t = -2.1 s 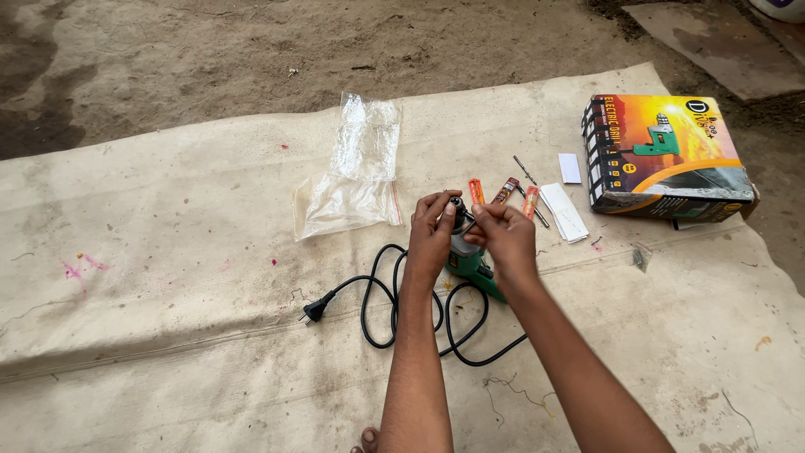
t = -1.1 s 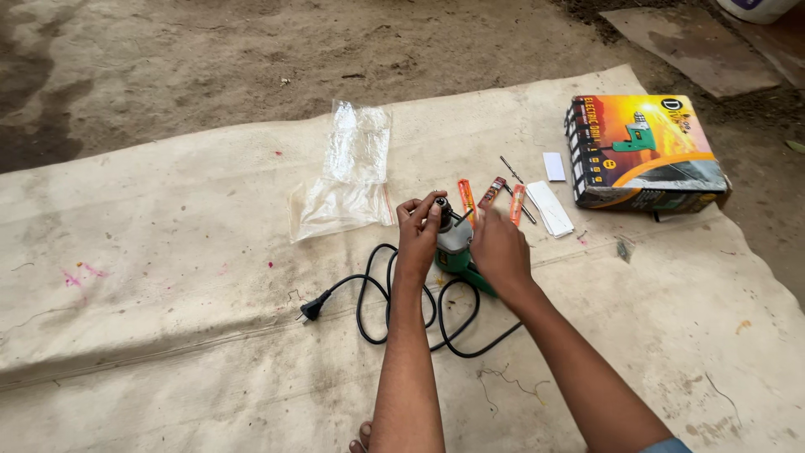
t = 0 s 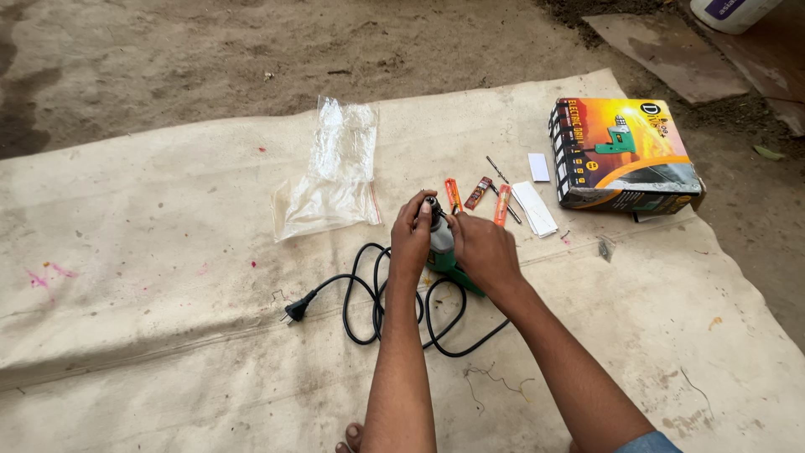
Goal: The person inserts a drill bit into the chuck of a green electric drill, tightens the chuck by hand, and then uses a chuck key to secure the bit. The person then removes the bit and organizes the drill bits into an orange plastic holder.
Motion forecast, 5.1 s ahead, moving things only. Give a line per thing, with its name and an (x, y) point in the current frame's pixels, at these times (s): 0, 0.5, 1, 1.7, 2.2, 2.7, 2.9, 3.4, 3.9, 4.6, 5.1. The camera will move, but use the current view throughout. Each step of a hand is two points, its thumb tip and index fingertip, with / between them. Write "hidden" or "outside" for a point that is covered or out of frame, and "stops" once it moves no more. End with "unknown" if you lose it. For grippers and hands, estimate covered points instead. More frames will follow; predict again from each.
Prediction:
right hand: (451, 221)/(458, 229) (455, 226)/(461, 203) (457, 212)/(452, 235) (454, 213)/(445, 231) (446, 225)/(456, 229) (462, 215)/(466, 213) (449, 225)/(455, 213) (465, 205)/(473, 200) (450, 205)/(439, 225) (443, 203)/(451, 187) (449, 219)/(455, 213)

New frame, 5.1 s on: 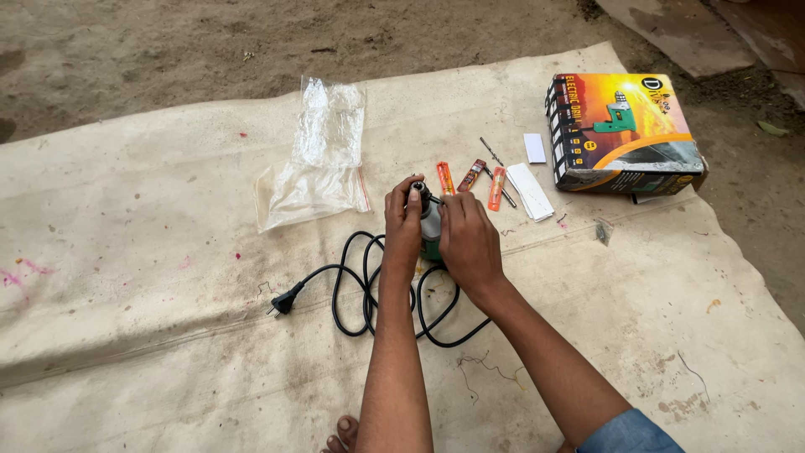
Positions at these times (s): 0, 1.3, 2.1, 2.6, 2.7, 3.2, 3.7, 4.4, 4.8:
right hand: (440, 209)/(446, 202) (439, 198)/(442, 208) (451, 194)/(437, 221) (440, 195)/(443, 211) (447, 191)/(437, 216) (441, 211)/(451, 208) (452, 201)/(458, 202) (453, 209)/(458, 196) (438, 208)/(452, 207)

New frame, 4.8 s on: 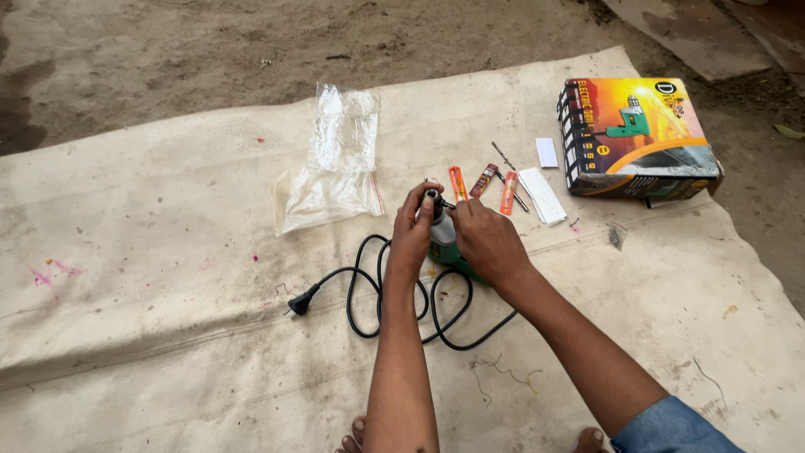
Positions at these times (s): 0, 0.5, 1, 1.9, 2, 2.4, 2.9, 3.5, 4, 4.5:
right hand: (448, 213)/(462, 212) (458, 202)/(469, 208) (451, 210)/(464, 205) (474, 201)/(467, 216) (492, 200)/(485, 214) (481, 237)/(481, 233) (415, 287)/(418, 268) (457, 208)/(459, 202) (450, 207)/(451, 200) (454, 201)/(454, 194)

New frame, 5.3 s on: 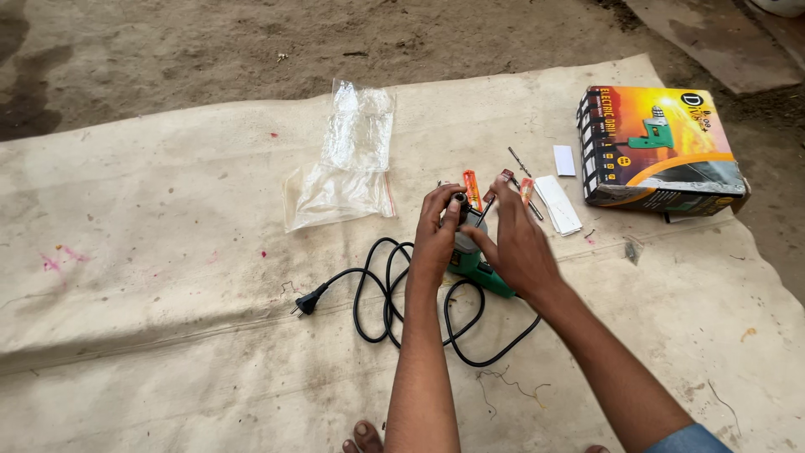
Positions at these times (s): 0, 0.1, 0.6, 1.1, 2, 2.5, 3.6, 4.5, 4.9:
black chuck key: (479, 214) (478, 214) (478, 221) (477, 218) (473, 221) (468, 216) (462, 213) (461, 224) (455, 222)
right hand: (466, 230)/(500, 180) (472, 238)/(490, 188) (485, 214)/(489, 234) (478, 215)/(472, 239) (479, 219)/(468, 239) (483, 233)/(486, 218) (478, 212)/(482, 224) (484, 203)/(468, 230) (477, 210)/(460, 227)

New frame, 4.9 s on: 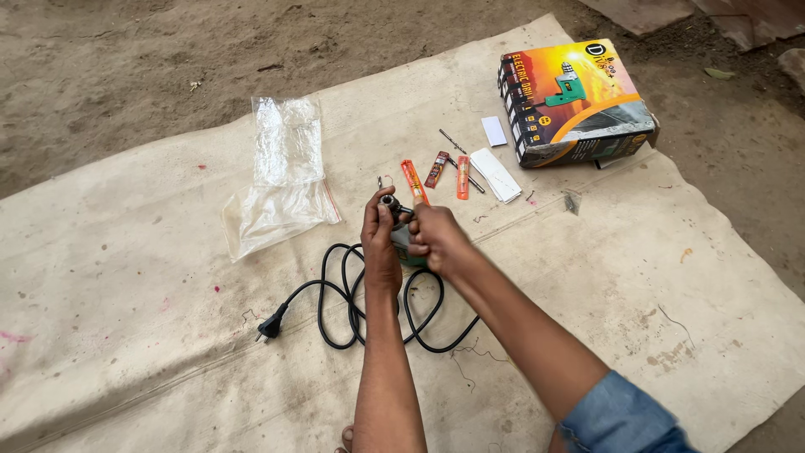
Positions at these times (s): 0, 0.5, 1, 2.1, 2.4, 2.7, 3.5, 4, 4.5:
green electric drill: (406, 249) (417, 247) (419, 255) (374, 258) (381, 258) (378, 265) stops
black chuck key: (406, 213) (441, 208) (441, 150) stops
dark steel drill bit: hidden hidden (428, 236) (428, 236) (428, 236) (424, 230) (370, 101) (353, 169) (346, 175)
left hand: (383, 208)/(391, 194) (382, 208)/(391, 194) (424, 229)/(375, 206) (359, 256)/(325, 265) (364, 255)/(333, 268) (385, 240)/(356, 253) (380, 95)/(382, 99) (332, 138)/(354, 155) (318, 151)/(355, 167)
right hand: (418, 198)/(405, 218) (451, 198)/(439, 221) (443, 270)/(451, 246) (422, 288)/(434, 280) (436, 245)/(449, 235) (435, 248)/(439, 245) (497, 169)/(492, 165) (420, 166)/(423, 173) (384, 206)/(387, 203)

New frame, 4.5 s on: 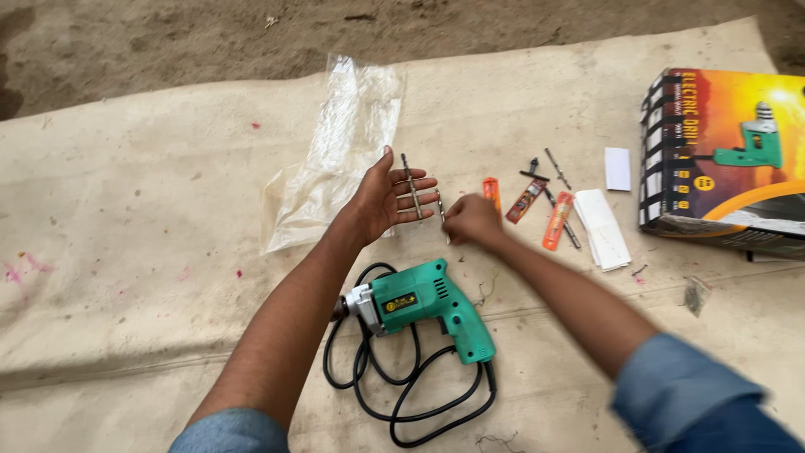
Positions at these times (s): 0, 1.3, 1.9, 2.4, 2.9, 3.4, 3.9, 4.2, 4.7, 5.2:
dark steel drill bit: (411, 186) (435, 188) (462, 212) (461, 216) (453, 231) (454, 234) (443, 240) (436, 238) (444, 222) (474, 209)
silver twist drill bit: (443, 215) (440, 195) (473, 248) (471, 256) (467, 279) (477, 257) (466, 240) (457, 231) (463, 212) (498, 198)
thin dark drill bit: (557, 169) (557, 169) (557, 169) (557, 169) (557, 169) (557, 169) (557, 169) (557, 159) (555, 142) (481, 210)
left hand: (386, 149)/(424, 175) (440, 177)/(450, 165) (467, 192)/(481, 185) (430, 147)/(468, 180) (383, 134)/(487, 190) (394, 160)/(506, 209) (402, 179)/(502, 225) (397, 178)/(490, 223) (402, 166)/(493, 204) (423, 155)/(525, 188)
right hand: (443, 224)/(448, 220) (448, 207)/(447, 198) (457, 273)/(494, 135) (453, 265)/(492, 145) (447, 280)/(483, 156) (451, 289)/(471, 173) (581, 152)/(608, 128) (562, 174)/(567, 166) (555, 164)/(554, 155) (525, 189)/(522, 187)

